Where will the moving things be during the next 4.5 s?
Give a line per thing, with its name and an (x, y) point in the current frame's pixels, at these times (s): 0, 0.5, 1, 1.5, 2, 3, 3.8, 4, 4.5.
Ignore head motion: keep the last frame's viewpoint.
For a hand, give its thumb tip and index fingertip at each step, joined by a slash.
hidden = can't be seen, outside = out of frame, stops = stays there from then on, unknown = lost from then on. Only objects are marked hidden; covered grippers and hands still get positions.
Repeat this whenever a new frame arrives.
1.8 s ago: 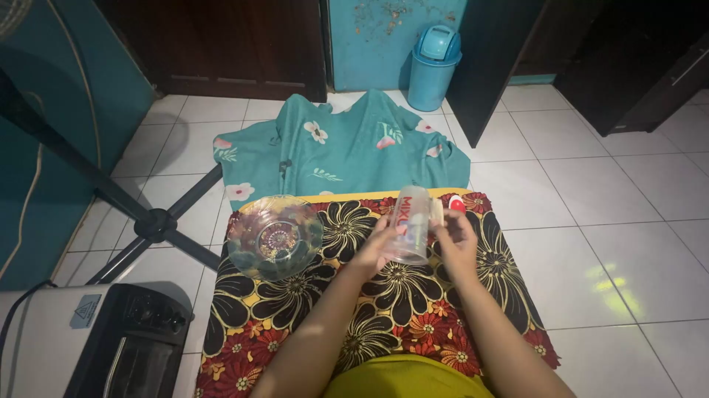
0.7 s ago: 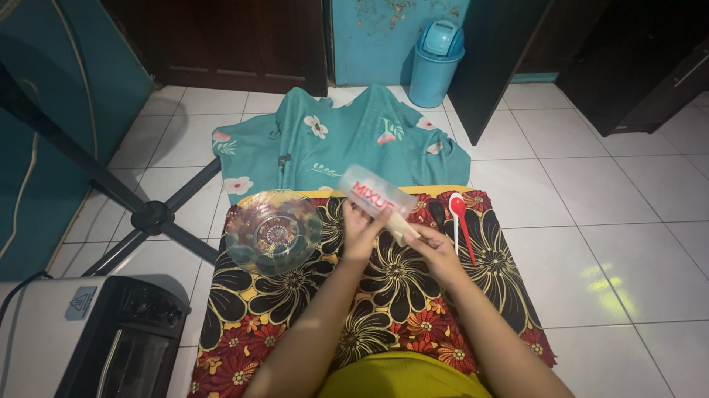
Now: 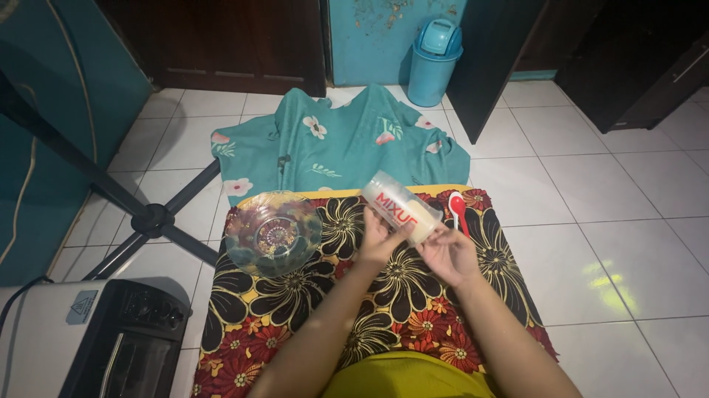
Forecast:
clear plastic MIXUE cup: (402, 208) (388, 198) (381, 194) (387, 200) (387, 200) (395, 206) (379, 198) (402, 208) (400, 209)
pale yellow sponge: (421, 221) (410, 216) (397, 220) (414, 217) (419, 217) (408, 213) (414, 216) stops
left hand: (411, 227)/(386, 198) (393, 211)/(383, 196) (377, 205)/(376, 196) (399, 219)/(382, 192) (400, 216)/(385, 193) (397, 216)/(391, 203) (380, 205)/(380, 196) (403, 220)/(399, 202) (403, 221)/(396, 203)
right hand: (438, 237)/(415, 212) (411, 232)/(413, 222) (407, 241)/(395, 219) (423, 225)/(415, 209) (418, 226)/(415, 214) (410, 230)/(403, 216) (428, 227)/(417, 212) stops

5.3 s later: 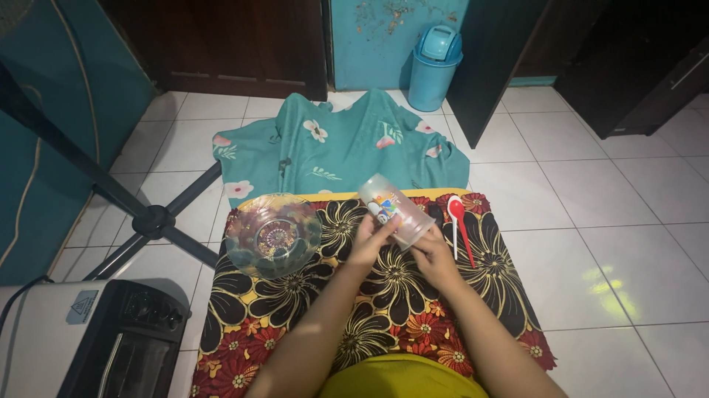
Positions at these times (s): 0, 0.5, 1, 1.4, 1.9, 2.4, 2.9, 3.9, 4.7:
clear plastic MIXUE cup: (397, 211) (400, 215) (390, 209) (400, 214) (401, 212) (407, 203) (386, 205) (387, 204) (378, 204)
pale yellow sponge: hidden hidden hidden hidden (419, 228) (439, 230) (399, 243) (412, 224) (436, 221)
left hand: (394, 220)/(392, 212) (399, 223)/(396, 211) (393, 216)/(390, 205) (401, 224)/(395, 210) (402, 226)/(394, 205) (402, 220)/(398, 209) (386, 213)/(390, 206) (393, 219)/(386, 203) (392, 217)/(377, 203)
right hand: (410, 249)/(400, 236) (411, 246)/(404, 231) (413, 247)/(406, 232) (420, 237)/(414, 228) (429, 230)/(419, 218) (431, 226)/(427, 222) (396, 256)/(394, 237) (426, 232)/(418, 215) (436, 228)/(440, 222)

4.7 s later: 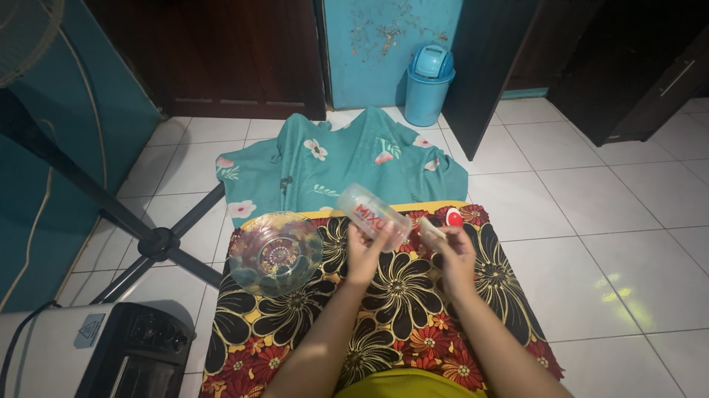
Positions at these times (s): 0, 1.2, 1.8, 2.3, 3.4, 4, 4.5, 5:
clear plastic MIXUE cup: (374, 217) (405, 211) (389, 220) (391, 217) (393, 225) (399, 223) stops
pale yellow sponge: (432, 231) (436, 228) (417, 232) (423, 233) (420, 231) (429, 231) (434, 236) (436, 230)
left hand: (388, 229)/(374, 216) (389, 225)/(395, 223) (393, 231)/(394, 222) (384, 228)/(394, 218) (400, 236)/(396, 223) stops
right hand: (433, 238)/(436, 232) (434, 237)/(435, 232) (421, 249)/(416, 234) (417, 241)/(415, 236) (420, 245)/(421, 229) (428, 240)/(436, 236) (428, 239)/(427, 235) (432, 238)/(433, 234)

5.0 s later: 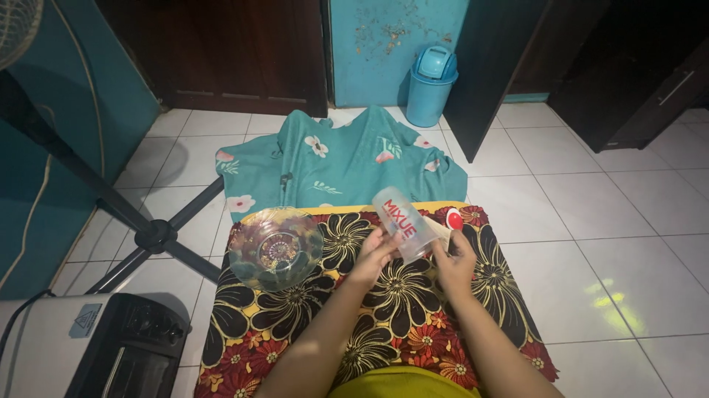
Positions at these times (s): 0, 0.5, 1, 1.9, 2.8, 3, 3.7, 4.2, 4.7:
clear plastic MIXUE cup: (403, 223) (405, 224) (404, 223) (391, 219) (388, 217) (386, 220) (401, 226) (397, 223) (383, 213)
pale yellow sponge: (438, 231) (440, 232) (439, 233) (549, 207) (425, 231) (430, 230) (420, 238) (414, 244) (397, 243)
left hand: (399, 235)/(402, 225) (398, 234)/(404, 225) (395, 231)/(402, 225) (383, 227)/(387, 221) (375, 224)/(376, 220) (387, 227)/(384, 217) (402, 243)/(396, 222) (398, 241)/(386, 215) (386, 228)/(381, 213)
right hand: (434, 239)/(435, 235) (434, 239)/(439, 235) (432, 237)/(437, 236) (548, 214)/(541, 208) (426, 245)/(429, 237) (428, 244)/(435, 237) (409, 251)/(405, 243) (419, 244)/(411, 231) (407, 257)/(401, 246)

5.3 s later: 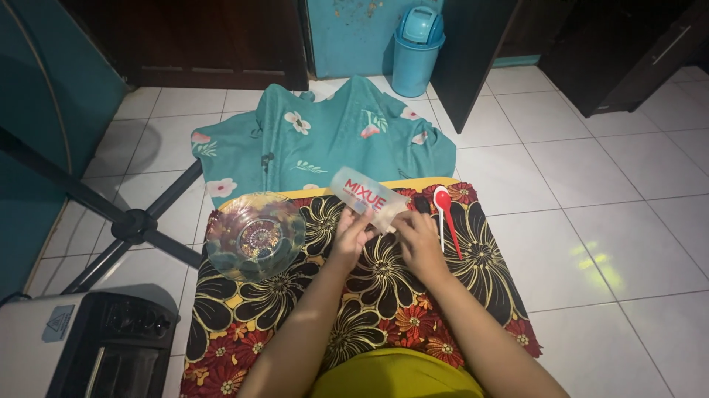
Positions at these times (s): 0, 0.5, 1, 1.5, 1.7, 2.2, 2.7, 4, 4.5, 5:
clear plastic MIXUE cup: (369, 198) (379, 205) (382, 211) (372, 203) (390, 213) (385, 210) (397, 209) (378, 205) stops
pale yellow sponge: (389, 216) (389, 218) (388, 221) (388, 224) hidden hidden hidden hidden (389, 231) (388, 227)
left hand: (366, 211)/(365, 197) (381, 218)/(371, 201) (382, 223)/(377, 207) (370, 216)/(369, 201) (390, 229)/(383, 205) (380, 228)/(380, 204) (392, 228)/(385, 205) (372, 215)/(372, 198) (368, 210)/(371, 199) (373, 212)/(364, 199)

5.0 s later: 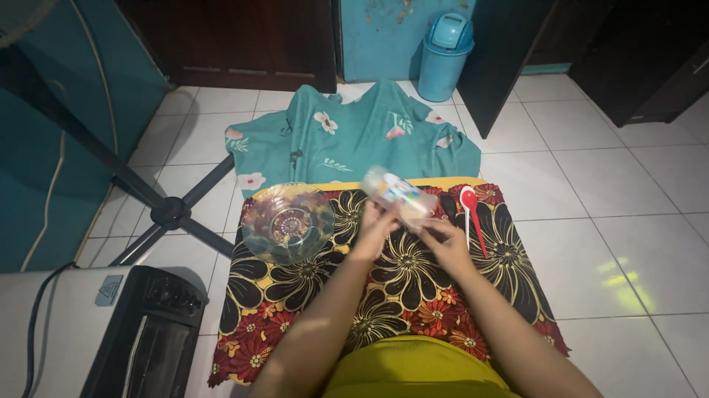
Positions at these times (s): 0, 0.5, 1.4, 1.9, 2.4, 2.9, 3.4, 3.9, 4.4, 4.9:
clear plastic MIXUE cup: (400, 197) (413, 210) (418, 211) (417, 209) (409, 204) (406, 192) (403, 189) (418, 189) (417, 195) (411, 192)
pale yellow sponge: (413, 219) hidden hidden (428, 229) (426, 220) (428, 213) (417, 210) (420, 203) (419, 213) (416, 213)
left hand: (400, 201)/(391, 190) (416, 215)/(404, 193) (419, 220)/(406, 192) (420, 218)/(405, 194) (411, 214)/(398, 189) (402, 200)/(402, 195) (402, 207)/(406, 196) (409, 208)/(413, 199) (417, 218)/(414, 202) (416, 217)/(407, 191)
right hand: (419, 235)/(417, 226) (421, 233)/(421, 220) (425, 229)/(422, 223) (431, 228)/(424, 222) (445, 225)/(429, 205) (429, 224)/(434, 213) (423, 232)/(418, 221) (420, 230)/(419, 223) (429, 226)/(425, 215) (431, 233)/(424, 209)

